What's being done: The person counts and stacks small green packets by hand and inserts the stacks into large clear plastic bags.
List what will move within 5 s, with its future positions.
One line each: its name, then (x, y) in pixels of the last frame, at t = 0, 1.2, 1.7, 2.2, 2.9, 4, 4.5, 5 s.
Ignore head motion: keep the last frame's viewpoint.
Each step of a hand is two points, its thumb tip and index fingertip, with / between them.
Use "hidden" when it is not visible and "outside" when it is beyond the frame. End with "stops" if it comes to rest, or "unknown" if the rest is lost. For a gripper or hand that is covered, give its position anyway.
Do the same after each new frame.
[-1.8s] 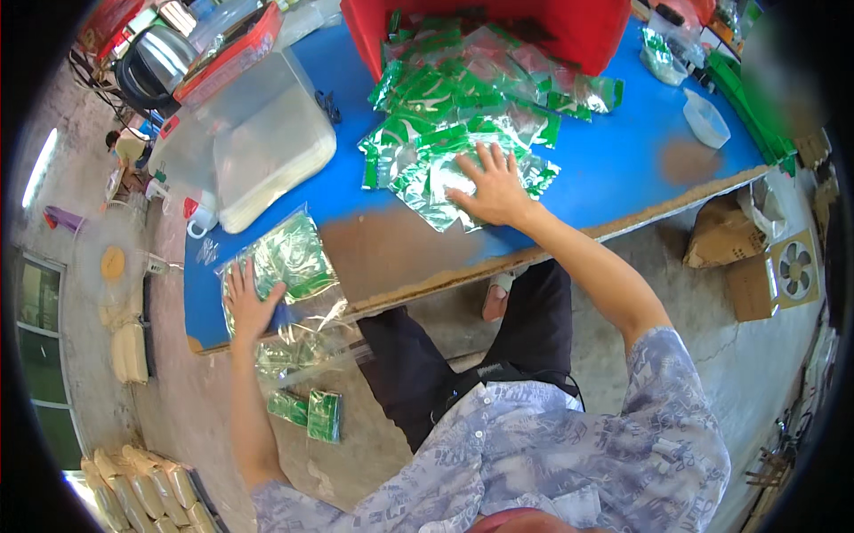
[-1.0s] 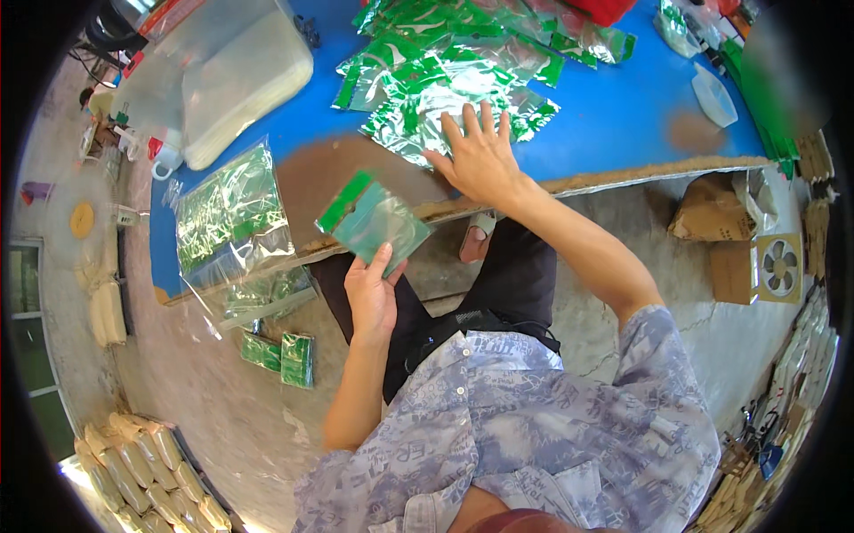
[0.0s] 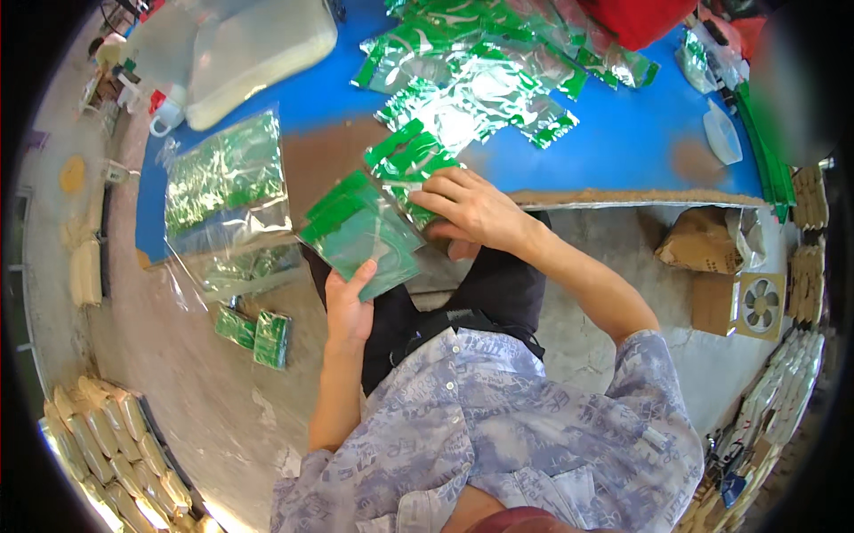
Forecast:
stack of green packets: (362, 236) (366, 220) (383, 212) (384, 211) (386, 217) (381, 217) (387, 225) (381, 225)
left hand: (370, 263)/(361, 242) (372, 248)/(367, 228) (391, 243)/(390, 222) (401, 240)/(403, 219) (393, 250)/(387, 225) (385, 255)/(381, 231) (392, 261)/(388, 233) (386, 269)/(381, 235)
right hand: (435, 226)/(421, 194) (471, 107)/(446, 84) (431, 177)/(413, 159) (452, 181)/(435, 174) (462, 124)/(478, 129) (476, 105)/(488, 84) (485, 112)/(507, 94) (456, 135)/(466, 114)

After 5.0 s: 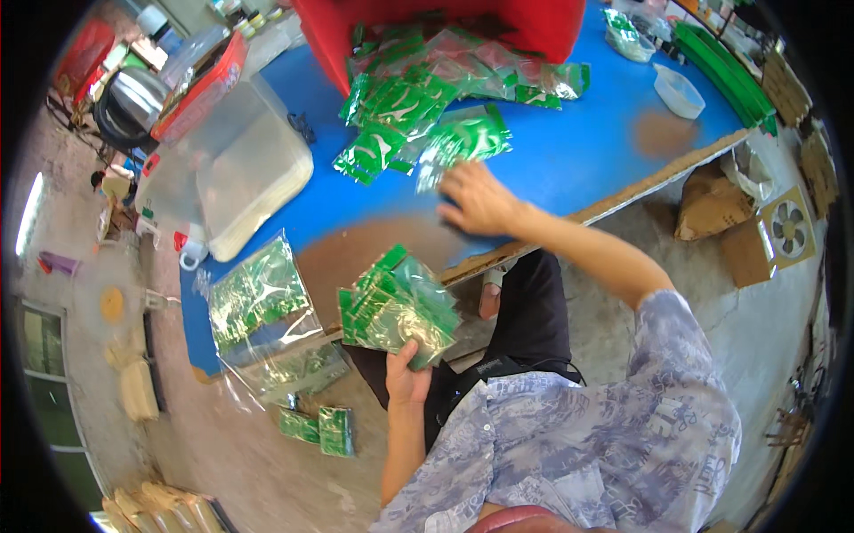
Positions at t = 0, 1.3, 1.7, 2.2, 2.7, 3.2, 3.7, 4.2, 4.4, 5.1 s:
stack of green packets: (399, 306) (400, 302) (390, 311) (380, 329) (395, 307) (388, 311) (388, 320) (383, 322) (382, 312) (375, 335)
left hand: (412, 343)/(403, 315) (410, 339)/(401, 316) (403, 343)/(396, 320) (394, 361)/(390, 335) (402, 339)/(401, 317) (393, 346)/(393, 320) (391, 358)/(400, 326) (388, 359)/(392, 331) (388, 343)/(388, 321) (376, 375)/(382, 341)
right hand: (440, 210)/(444, 188) (442, 141)/(458, 120) (380, 218)/(384, 207) (404, 223)/(416, 172) (415, 257)/(426, 237) (389, 242)/(399, 248) (409, 185)/(410, 182) (412, 219)/(402, 210) (391, 251)/(398, 238) (437, 234)/(429, 221)

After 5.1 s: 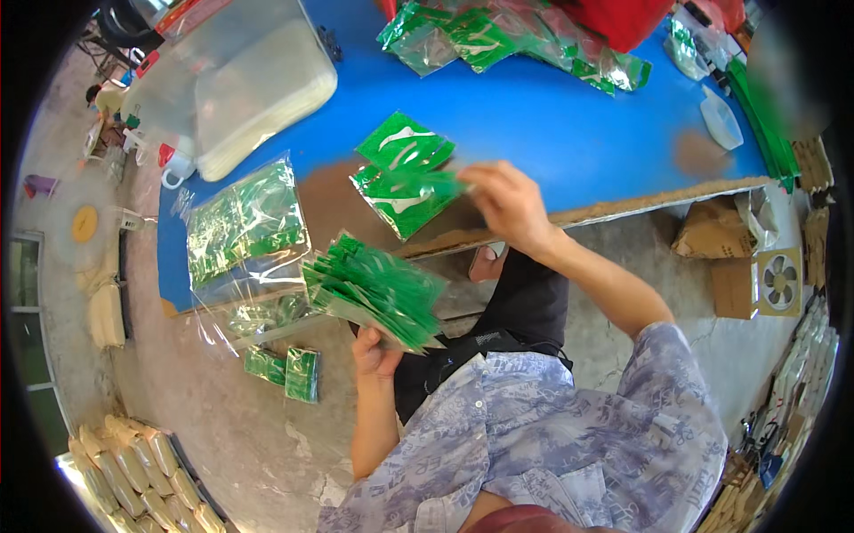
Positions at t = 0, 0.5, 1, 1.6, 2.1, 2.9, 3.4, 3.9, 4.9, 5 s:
stack of green packets: (374, 289) (362, 287) (386, 324) (362, 262) (362, 301) (384, 276) (379, 275) (348, 325) (352, 160) (391, 176)
left hand: (370, 335)/(380, 295) (368, 332)/(359, 301) (395, 364)/(379, 317) (352, 310)/(363, 280) (359, 347)/(370, 318) (381, 314)/(380, 287) (370, 323)/(381, 294) (340, 369)/(351, 332) (387, 212)/(348, 168) (404, 211)/(357, 154)
right hand: (470, 191)/(466, 176) (435, 179)/(422, 152) (401, 264)/(403, 256) (408, 156)/(409, 147) (421, 98)/(431, 68) (479, 246)/(473, 212) (421, 184)/(430, 163) (398, 240)/(383, 219) (408, 214)/(403, 93) (416, 219)/(426, 108)

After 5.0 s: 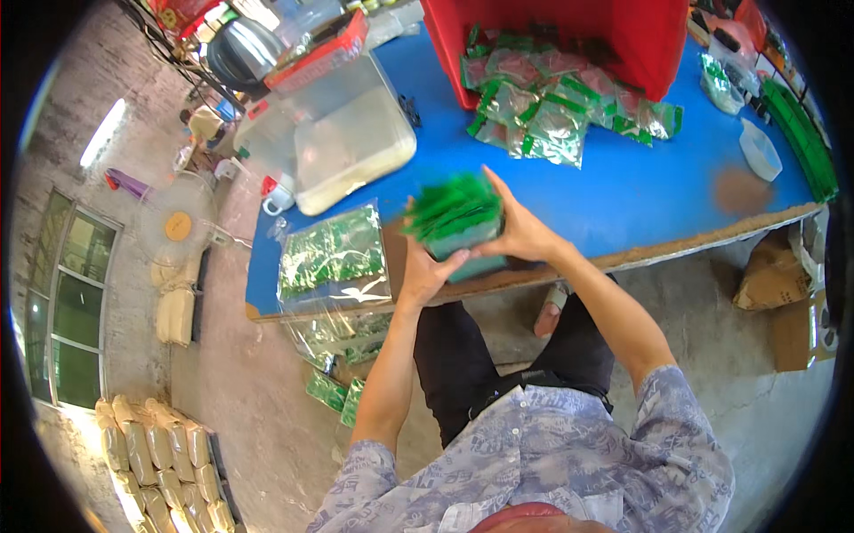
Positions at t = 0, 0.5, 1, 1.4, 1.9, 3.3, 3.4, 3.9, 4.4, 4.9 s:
stack of green packets: (456, 223) (459, 229) (463, 230) (464, 223) (472, 269) (525, 211) (533, 210) (550, 197) (505, 229) (481, 230)
large clear plastic bag: (334, 272) (334, 272) (334, 272) (334, 272) (334, 272) (334, 272) (334, 272) (369, 250) (396, 250) (401, 250)
left hand: (466, 252)/(431, 204) (472, 246)/(422, 192) (477, 259)/(426, 200) (483, 269)/(451, 212) (465, 312)/(466, 262) (339, 337)/(331, 309) (335, 335)/(325, 311) (378, 286)/(377, 277) (441, 241)/(438, 237) (451, 229)/(450, 222)
right hand: (473, 256)/(484, 168) (479, 262)/(480, 188) (484, 262)/(485, 198) (489, 268)/(486, 207) (539, 233)/(501, 255) (531, 237)/(566, 180) (537, 238)/(574, 188) (551, 226)/(594, 177) (526, 221)/(516, 209) (477, 222)/(482, 205)

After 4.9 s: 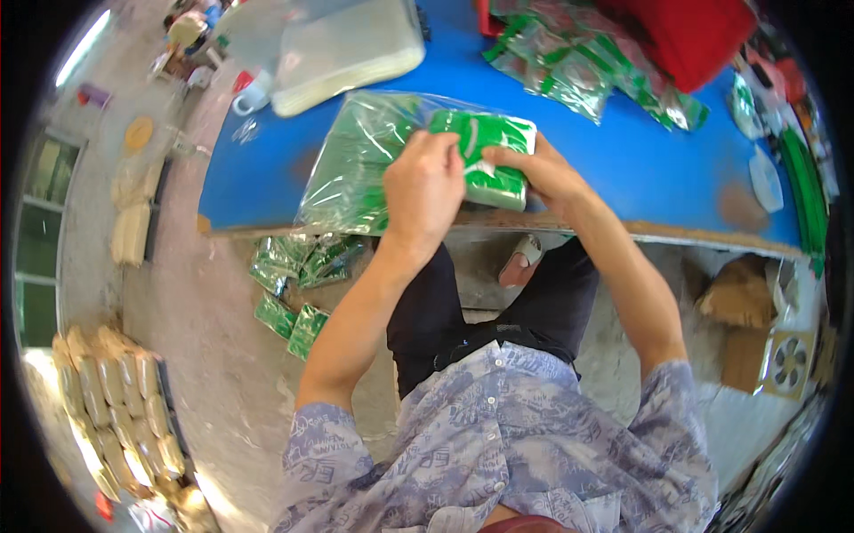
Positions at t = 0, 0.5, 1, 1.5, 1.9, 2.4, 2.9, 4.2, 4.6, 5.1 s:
stack of green packets: (486, 157) (401, 147) (399, 151) (404, 161) (419, 170) (422, 160) (430, 154) (444, 153) (454, 157) (476, 133)
large clear plastic bag: (387, 163) (411, 164) (427, 160) (441, 166) (449, 178) (456, 180) (460, 181) (471, 186) (479, 191) (496, 178)
left hand: (455, 146)/(455, 138) (306, 141)/(298, 134) (313, 132)/(345, 123) (335, 133)/(358, 124) (397, 213)/(371, 134) (400, 185)/(378, 120) (398, 189)/(399, 119) (389, 181)/(382, 129) (451, 136)/(440, 89) (476, 193)/(473, 124)
right hand: (486, 146)/(489, 131) (417, 133)/(419, 131) (421, 130)/(464, 116) (432, 197)/(462, 150) (481, 154)/(486, 152) (439, 231)/(440, 218) (459, 199)/(458, 185) (467, 238)/(460, 209) (498, 181)/(517, 146) (565, 249)/(558, 226)

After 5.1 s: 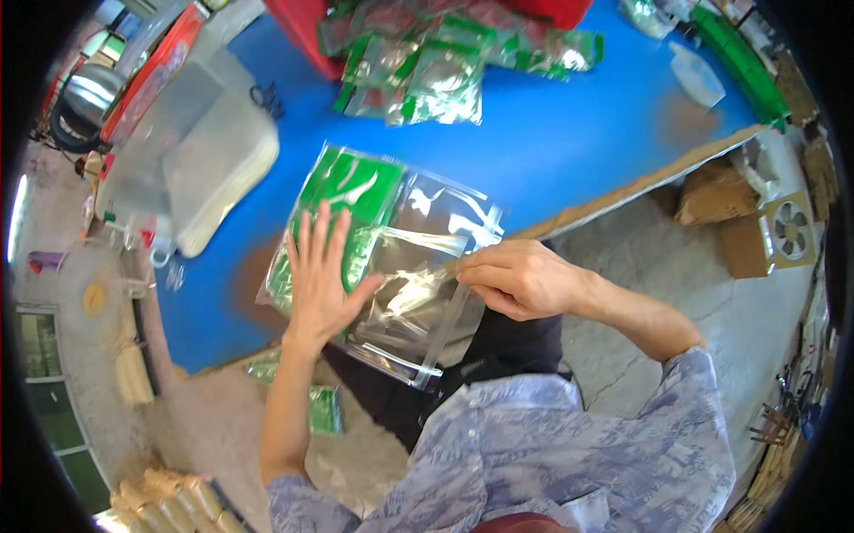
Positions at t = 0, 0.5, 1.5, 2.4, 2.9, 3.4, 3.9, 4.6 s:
stack of green packets: (328, 237) (334, 216) (223, 276) (222, 292) stops
large clear plastic bag: (378, 260) (376, 249) (246, 298) (253, 311) stops
small stack of green packets: hidden hidden hidden (458, 95) (383, 289) (384, 284) (373, 286) (366, 308)
pile of loose green packets: (434, 60) (429, 54) (423, 119) (414, 135) stops
left hand: (376, 268)/(339, 206) (388, 272)/(375, 221) (229, 324)/(230, 285) (358, 253)/(376, 230) (393, 308)/(388, 295) (398, 299)/(397, 288) (399, 305)/(403, 288) (381, 326)/(372, 305)
right hand: (487, 286)/(469, 268) (413, 11)/outside (375, 60)/(396, 27) (477, 150)/(469, 120) (520, 79)/(515, 55) (589, 215)/(574, 188) (405, 301)/(392, 283) (389, 287)/(386, 273)

